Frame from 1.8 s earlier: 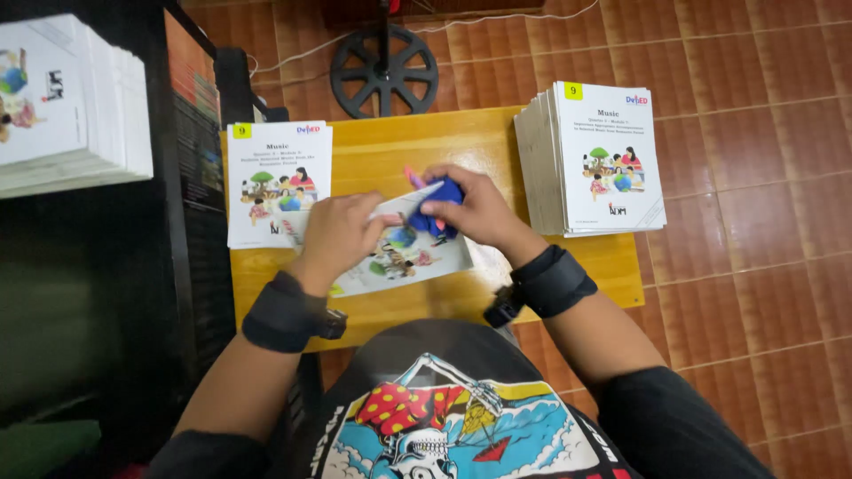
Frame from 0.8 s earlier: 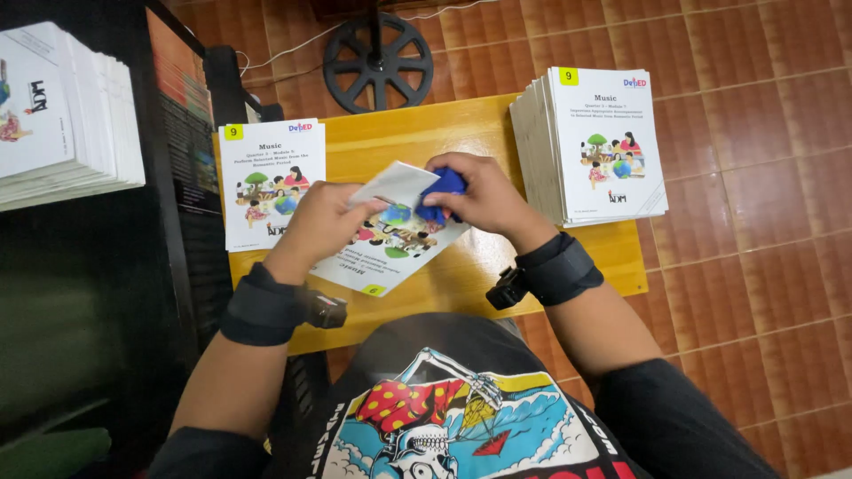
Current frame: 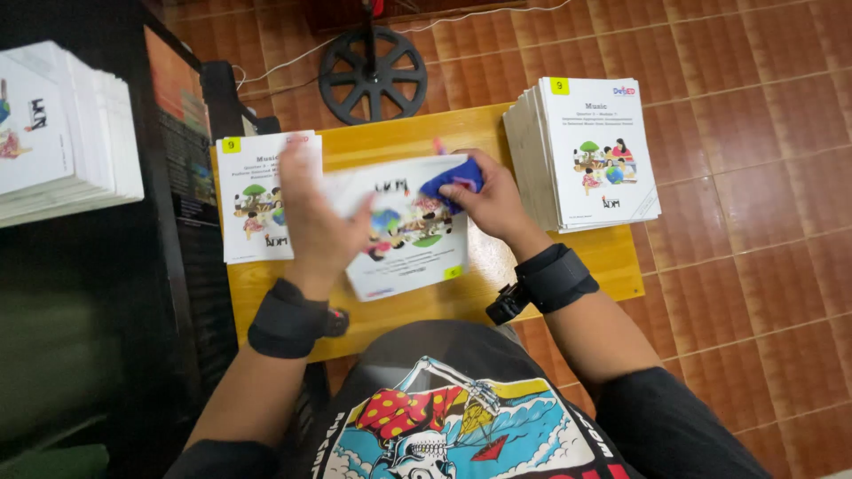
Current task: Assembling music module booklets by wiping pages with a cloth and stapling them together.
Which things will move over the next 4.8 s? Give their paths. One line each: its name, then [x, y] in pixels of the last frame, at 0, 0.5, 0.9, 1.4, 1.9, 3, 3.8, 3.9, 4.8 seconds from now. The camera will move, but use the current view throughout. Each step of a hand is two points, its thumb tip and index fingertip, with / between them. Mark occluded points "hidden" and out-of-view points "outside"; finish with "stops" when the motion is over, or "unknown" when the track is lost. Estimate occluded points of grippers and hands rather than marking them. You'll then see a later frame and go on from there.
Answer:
white Music module booklet: [403, 226] [403, 233] [390, 238] [399, 236] [380, 231] [379, 257] [385, 258] [389, 252] [406, 236]
blue cloth: [453, 181] [446, 199] [410, 191] [410, 193] [429, 203] [432, 211] [429, 202] [452, 198] [427, 194]
left hand: [370, 184]/[308, 142] [372, 192]/[359, 199] [354, 200]/[348, 200] [360, 199]/[354, 198] [372, 225]/[342, 162] [371, 231]/[374, 225] [379, 227]/[387, 223] [370, 219]/[370, 210] [383, 206]/[364, 201]
right hand: [443, 190]/[447, 164] [437, 209]/[441, 178] [402, 204]/[403, 168] [400, 215]/[399, 176] [432, 211]/[422, 189] [423, 227]/[420, 193] [423, 219]/[418, 184] [441, 214]/[440, 182] [420, 208]/[419, 178]

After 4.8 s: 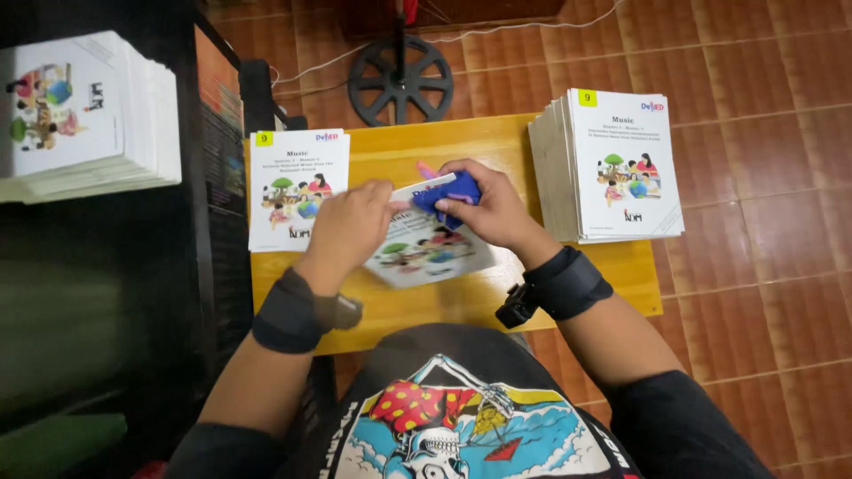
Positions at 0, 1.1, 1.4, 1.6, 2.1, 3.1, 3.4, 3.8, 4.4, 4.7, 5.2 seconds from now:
white Music module booklet: [423, 236] [373, 204] [407, 216] [426, 238] [406, 258] [396, 197] [412, 215] [436, 215] [406, 255] [379, 229] [380, 212]
blue cloth: [446, 196] [510, 185] [524, 169] [485, 190] [467, 203] [533, 167] [511, 180] [500, 180] [518, 204] [526, 179] [500, 208]
left hand: [402, 205]/[384, 200] [297, 175]/[296, 176] [338, 203]/[314, 189] [412, 215]/[390, 172] [403, 226]/[390, 223] [357, 177]/[347, 164] [399, 168]/[352, 130] [398, 177]/[395, 180] [403, 236]/[391, 193] [339, 206]/[336, 200] [330, 204]/[334, 195]
right hand: [438, 208]/[438, 179] [476, 200]/[476, 181] [481, 177]/[488, 156] [458, 202]/[465, 175] [438, 219]/[437, 190] [484, 177]/[482, 152] [458, 190]/[454, 169] [455, 192]/[458, 169] [448, 229]/[443, 210] [470, 198]/[481, 179] [468, 195]/[473, 187]

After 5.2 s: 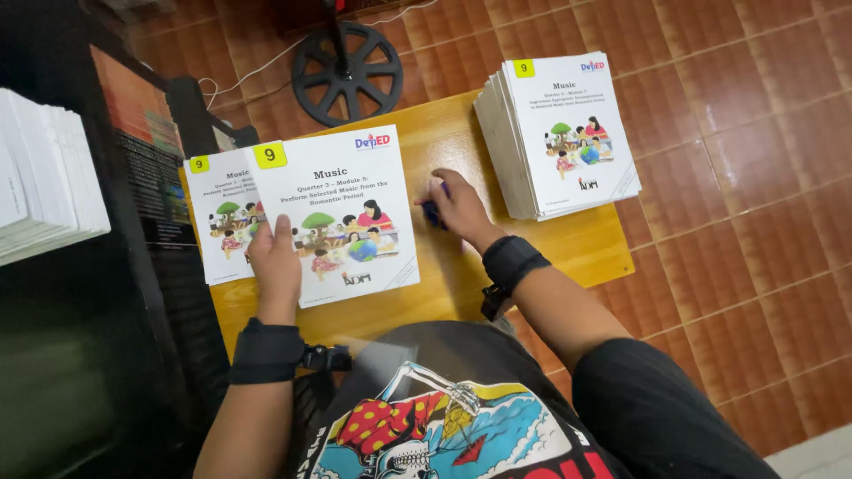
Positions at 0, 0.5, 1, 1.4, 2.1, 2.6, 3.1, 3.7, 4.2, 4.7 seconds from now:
white Music module booklet: [339, 217] [354, 213] [318, 205] [315, 211] [310, 213] [314, 211] [322, 196] [326, 197] [355, 189] [405, 165]
blue cloth: [433, 210] [340, 277] stops
left hand: [284, 218]/[287, 207] [311, 209]/[280, 198] [365, 219]/[348, 211] [359, 219]/[349, 208] [359, 222]/[345, 213] [355, 221]/[346, 212] [266, 210]/[280, 192] [204, 231]/[233, 214] [211, 229]/[237, 210] [261, 199]/[285, 183]
right hand: [427, 185]/[432, 174] [408, 197]/[399, 175] [357, 195]/[347, 187] [354, 197]/[341, 189] [351, 203]/[344, 198] [356, 200]/[345, 195] [430, 160]/[418, 159] [516, 137]/[505, 136] [539, 136]/[529, 140] [561, 139]/[551, 142]

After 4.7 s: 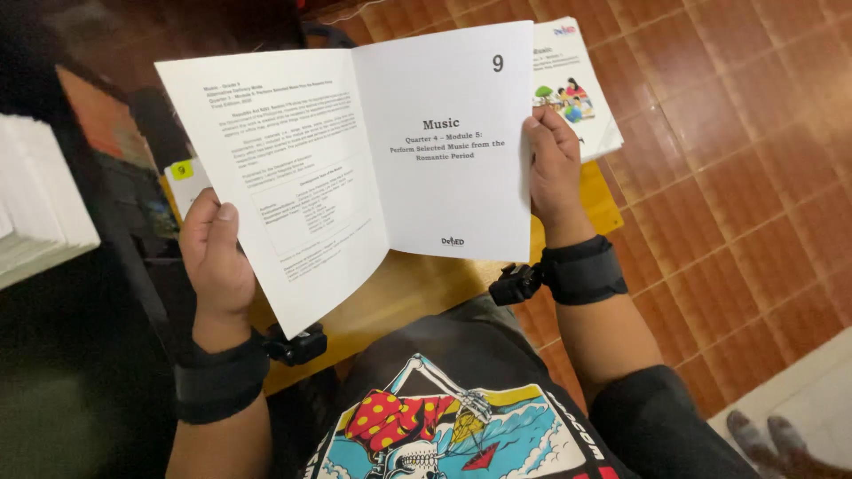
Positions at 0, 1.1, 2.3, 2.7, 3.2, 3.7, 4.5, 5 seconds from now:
white Music module booklet: [370, 160] [451, 120] [506, 119] [485, 94] stops
blue cloth: [268, 301] [268, 301] [268, 301] [268, 301] [268, 301] [268, 301] [238, 133] [15, 113]
white Music module booklet: [186, 186] [186, 186] [186, 186] [186, 186] [227, 210] [248, 195] [293, 189] [290, 187]
left hand: [227, 208]/[251, 189] [396, 148]/[389, 128] [459, 137]/[436, 105] [391, 176]/[378, 161] [283, 254]/[247, 244] [344, 253]/[339, 228] [332, 253]/[322, 213] [339, 263]/[324, 216]
right hand: [530, 121]/[520, 124] [463, 134]/[457, 120] [537, 109]/[546, 96] [545, 115]/[557, 97] [496, 125]/[505, 107] [361, 242]/[339, 213] [420, 187]/[416, 155] [362, 215]/[355, 199]

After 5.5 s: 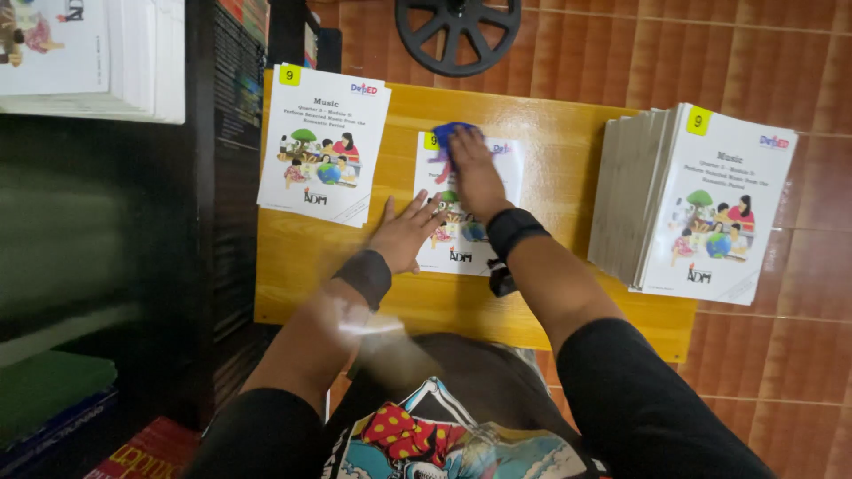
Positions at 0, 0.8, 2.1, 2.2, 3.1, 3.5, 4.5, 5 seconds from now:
blue cloth: [453, 141] [495, 161] [448, 136] [444, 152] [455, 259] [456, 155] [500, 152] [470, 167]
right hand: [463, 172]/[452, 135] [497, 194]/[493, 163] [457, 165]/[446, 133] [453, 180]/[443, 144] [470, 281]/[449, 258] [467, 177]/[463, 142] [504, 198]/[509, 154] [483, 193]/[473, 159]

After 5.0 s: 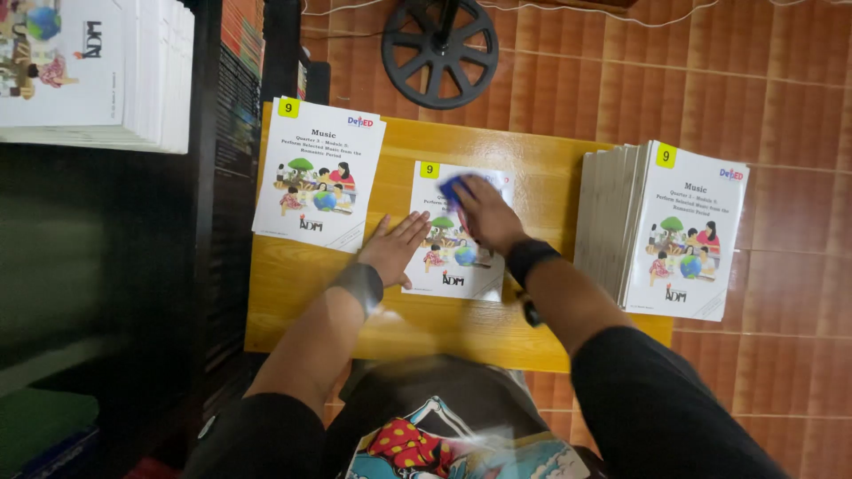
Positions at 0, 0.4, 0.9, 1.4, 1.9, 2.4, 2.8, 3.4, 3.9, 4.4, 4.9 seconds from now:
blue cloth: [455, 192] [432, 178] [451, 273] [397, 180] [448, 252] [437, 173] [412, 206] [413, 281] [470, 174] [481, 183] [456, 193]
left hand: [407, 288]/[427, 224] [406, 288]/[425, 224] [404, 286]/[426, 224] [405, 287]/[423, 226] [408, 286]/[429, 222] [408, 289]/[428, 224] [413, 288]/[413, 215] [420, 274]/[421, 218] [408, 278]/[418, 220] stops
right hand: [465, 216]/[455, 184] [440, 203]/[428, 173] [470, 289]/[451, 272] [412, 205]/[395, 178] [464, 271]/[448, 258] [444, 198]/[434, 166] [420, 236]/[413, 208] [433, 303]/[409, 278] [467, 198]/[470, 163] [489, 206]/[485, 174] [462, 217]/[454, 186]

